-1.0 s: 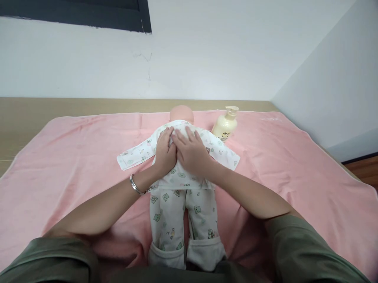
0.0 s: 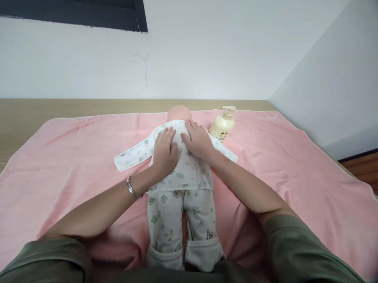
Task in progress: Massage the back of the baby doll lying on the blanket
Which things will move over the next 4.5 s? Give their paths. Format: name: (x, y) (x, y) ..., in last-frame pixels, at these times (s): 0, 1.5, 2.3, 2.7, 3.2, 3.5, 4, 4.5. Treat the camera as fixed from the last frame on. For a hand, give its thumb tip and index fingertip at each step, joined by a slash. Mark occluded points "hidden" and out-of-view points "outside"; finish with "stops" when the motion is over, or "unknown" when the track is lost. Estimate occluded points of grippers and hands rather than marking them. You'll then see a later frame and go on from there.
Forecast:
left hand: (175, 142)/(175, 128) (172, 134)/(177, 128) (174, 135)/(176, 134) (174, 134)/(175, 131) (175, 134)/(176, 135) (177, 140)/(179, 136) (174, 132)/(175, 137) (174, 131)/(173, 137)
right hand: (183, 132)/(185, 121) (180, 143)/(178, 133) (183, 133)/(189, 126) (182, 135)/(186, 126) (182, 145)/(184, 139) (182, 137)/(185, 131) (182, 139)/(184, 137) (181, 142)/(180, 136)

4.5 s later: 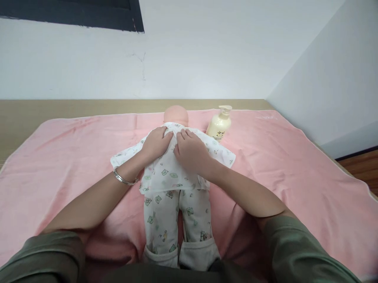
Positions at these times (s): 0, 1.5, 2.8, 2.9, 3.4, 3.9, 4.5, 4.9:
left hand: (171, 131)/(169, 137) (170, 131)/(173, 132) (170, 132)/(172, 133) (171, 134)/(173, 133) (170, 133)/(171, 137) (173, 140)/(174, 142) (172, 139)/(175, 143) (170, 134)/(172, 132)
right hand: (177, 143)/(177, 136) (178, 135)/(182, 133) (179, 142)/(178, 139) (178, 139)/(177, 135) (176, 147)/(177, 134) (179, 134)/(183, 129) (180, 134)/(184, 124) (176, 142)/(177, 129)

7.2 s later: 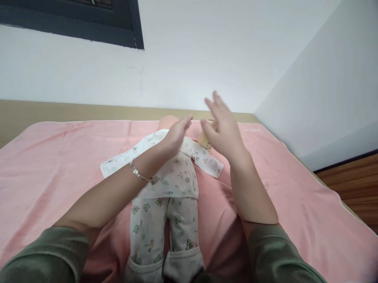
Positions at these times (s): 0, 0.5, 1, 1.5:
right hand: (203, 117)/(201, 99) (202, 113)/(201, 124) stops

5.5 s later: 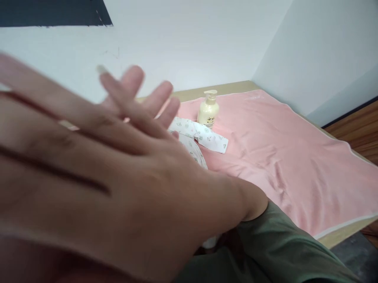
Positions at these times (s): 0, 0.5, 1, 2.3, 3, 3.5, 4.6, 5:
baby doll in white patterned pajamas: (190, 156) (190, 156) (190, 156) (179, 168) stops

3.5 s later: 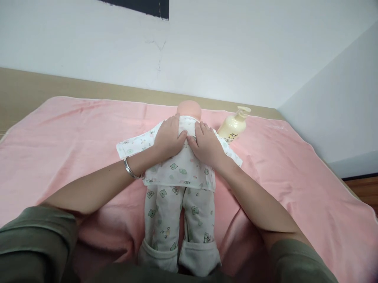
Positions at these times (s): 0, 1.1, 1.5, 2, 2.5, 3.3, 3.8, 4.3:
left hand: (183, 130)/(179, 117) (186, 135)/(185, 135) (185, 131)/(184, 126) (183, 127)/(180, 129) (184, 130)/(183, 128) (182, 130)/(183, 123) (183, 132)/(182, 122) (186, 138)/(186, 126)
right hand: (187, 136)/(195, 123) (191, 130)/(191, 119) (192, 131)/(189, 128) (189, 142)/(187, 128) (188, 138)/(192, 125) (187, 136)/(188, 123) (188, 140)/(191, 127) (192, 130)/(196, 121)

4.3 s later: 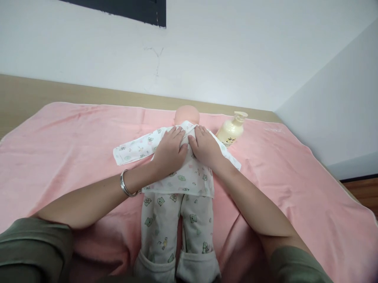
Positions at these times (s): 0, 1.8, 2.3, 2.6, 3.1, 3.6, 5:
left hand: (184, 143)/(184, 131) (178, 133)/(180, 127) (179, 133)/(179, 126) (179, 133)/(180, 126) (180, 135)/(181, 132) (180, 140)/(181, 128) (174, 136)/(178, 128)
right hand: (190, 135)/(194, 126) (183, 146)/(182, 132) (184, 140)/(190, 126) (183, 140)/(190, 126) (184, 139)/(188, 127) (184, 148)/(184, 135) (185, 140)/(185, 123)

